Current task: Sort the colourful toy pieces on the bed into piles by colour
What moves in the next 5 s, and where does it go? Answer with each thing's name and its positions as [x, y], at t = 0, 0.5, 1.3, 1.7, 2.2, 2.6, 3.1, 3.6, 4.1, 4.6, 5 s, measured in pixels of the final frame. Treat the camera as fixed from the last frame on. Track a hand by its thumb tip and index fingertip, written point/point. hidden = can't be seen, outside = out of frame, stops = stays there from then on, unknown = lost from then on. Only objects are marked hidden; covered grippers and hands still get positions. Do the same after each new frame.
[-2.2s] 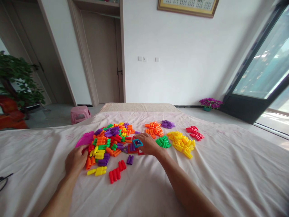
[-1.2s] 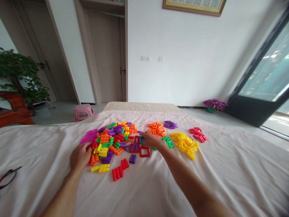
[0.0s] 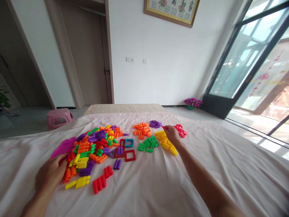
small red block: [167, 128] [180, 128] hidden hidden hidden hidden hidden hidden hidden hidden hidden
orange tube block: [116, 145] [116, 145] [116, 145] [116, 142] [140, 126] hidden hidden hidden hidden hidden hidden
orange tube block: hidden hidden hidden hidden [119, 134] [119, 134] [118, 135] [139, 124] hidden hidden hidden
orange tube block: hidden hidden hidden hidden hidden hidden hidden [120, 134] [120, 134] [120, 136] [137, 125]
right hand: [165, 129]/[163, 128] [179, 131]/[177, 128] [119, 143]/[120, 144] [118, 145]/[118, 144] [139, 127]/[139, 126] [123, 137]/[118, 134] [117, 137]/[116, 137] [139, 125]/[139, 124] [120, 136]/[119, 133] [119, 138]/[120, 134] [136, 125]/[137, 123]

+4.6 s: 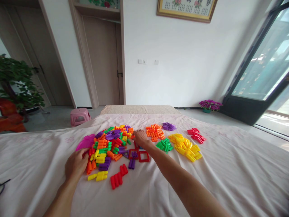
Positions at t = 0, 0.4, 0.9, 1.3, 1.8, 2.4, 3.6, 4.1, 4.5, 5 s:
small purple peg: [139, 137] [139, 137] [139, 137] [139, 137] [139, 137] [139, 137] [139, 137] [139, 138] [165, 123] hidden
orange tube block: [133, 137] [150, 126] hidden hidden hidden hidden hidden hidden hidden hidden
right hand: [133, 139]/[134, 135] [149, 127]/[150, 124] [129, 136]/[127, 134] [134, 139]/[132, 136] unknown

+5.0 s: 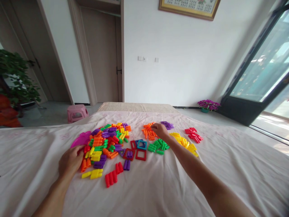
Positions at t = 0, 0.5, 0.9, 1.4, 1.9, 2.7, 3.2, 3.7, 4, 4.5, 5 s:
purple two-tube block: [127, 165] [127, 165] [127, 165] [127, 165] [127, 165] [126, 168] [139, 149] [167, 124] hidden hidden hidden
purple two-tube block: [130, 154] [130, 154] [130, 156] [131, 144] [168, 124] hidden hidden hidden hidden hidden hidden
purple two-tube block: [118, 148] [118, 148] [118, 148] [118, 148] [118, 148] [118, 148] [118, 148] [118, 148] [118, 148] [119, 147] [153, 126]
right hand: [153, 129]/[151, 129] [133, 153]/[127, 152] [131, 158]/[129, 153] [135, 146]/[134, 144] [169, 126]/[169, 124] [125, 177]/[120, 167] [138, 154]/[136, 148] [168, 126]/[166, 123] [150, 132]/[147, 131] [119, 151]/[120, 148] [152, 127]/[153, 128]

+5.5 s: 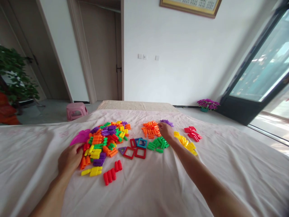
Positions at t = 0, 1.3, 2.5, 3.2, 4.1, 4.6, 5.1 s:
right hand: [160, 127]/[158, 125] [152, 142]/[152, 138] [143, 146]/[140, 138] [142, 153]/[143, 156] [143, 139]/[141, 135] [138, 144]/[138, 136] [139, 151]/[137, 141]

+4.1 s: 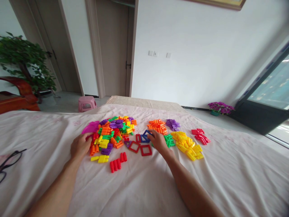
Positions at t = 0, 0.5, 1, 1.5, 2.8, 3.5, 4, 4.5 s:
dark blue square tile: [146, 135] [145, 137] [144, 138] [144, 137] [144, 137] [144, 137] [143, 142] [137, 155]
red square tile: [146, 150] [146, 150] [146, 150] [142, 146] [133, 146] [103, 128] [71, 144] [75, 141]
red square tile: [134, 146] [134, 146] [134, 146] [134, 146] [132, 148] [102, 129] [71, 146] [75, 142]
red square tile: [139, 138] [139, 138] [139, 138] [139, 138] [139, 138] [139, 138] [138, 141] [131, 153]
purple triangle tile: [128, 143] [128, 143] [128, 143] [128, 143] [126, 146] [99, 125] [64, 138] [75, 135]
left hand: [91, 137]/[92, 133] [91, 136]/[92, 133] [91, 136]/[93, 133] [91, 137]/[92, 133] [124, 148]/[130, 144] [107, 130]/[103, 126] [71, 139]/[70, 141] [77, 137]/[73, 134]
right hand: [148, 135]/[147, 131] [144, 140]/[144, 132] [144, 146]/[142, 137] [140, 149]/[140, 141] [132, 152]/[131, 140] [140, 140]/[141, 128] [144, 145]/[143, 136] [133, 156]/[133, 142]

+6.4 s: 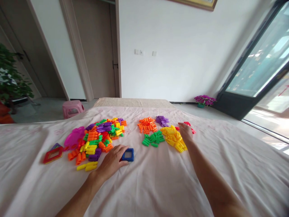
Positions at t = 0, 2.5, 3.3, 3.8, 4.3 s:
red three-tube block: [103, 171] [103, 171] [125, 140] [185, 124] [185, 124]
red two-tube block: [177, 128] [172, 123] stops
right hand: [180, 126]/[178, 124] [128, 144]/[123, 140] [125, 145]/[124, 138] [182, 124]/[187, 120] [142, 133]/[137, 130]

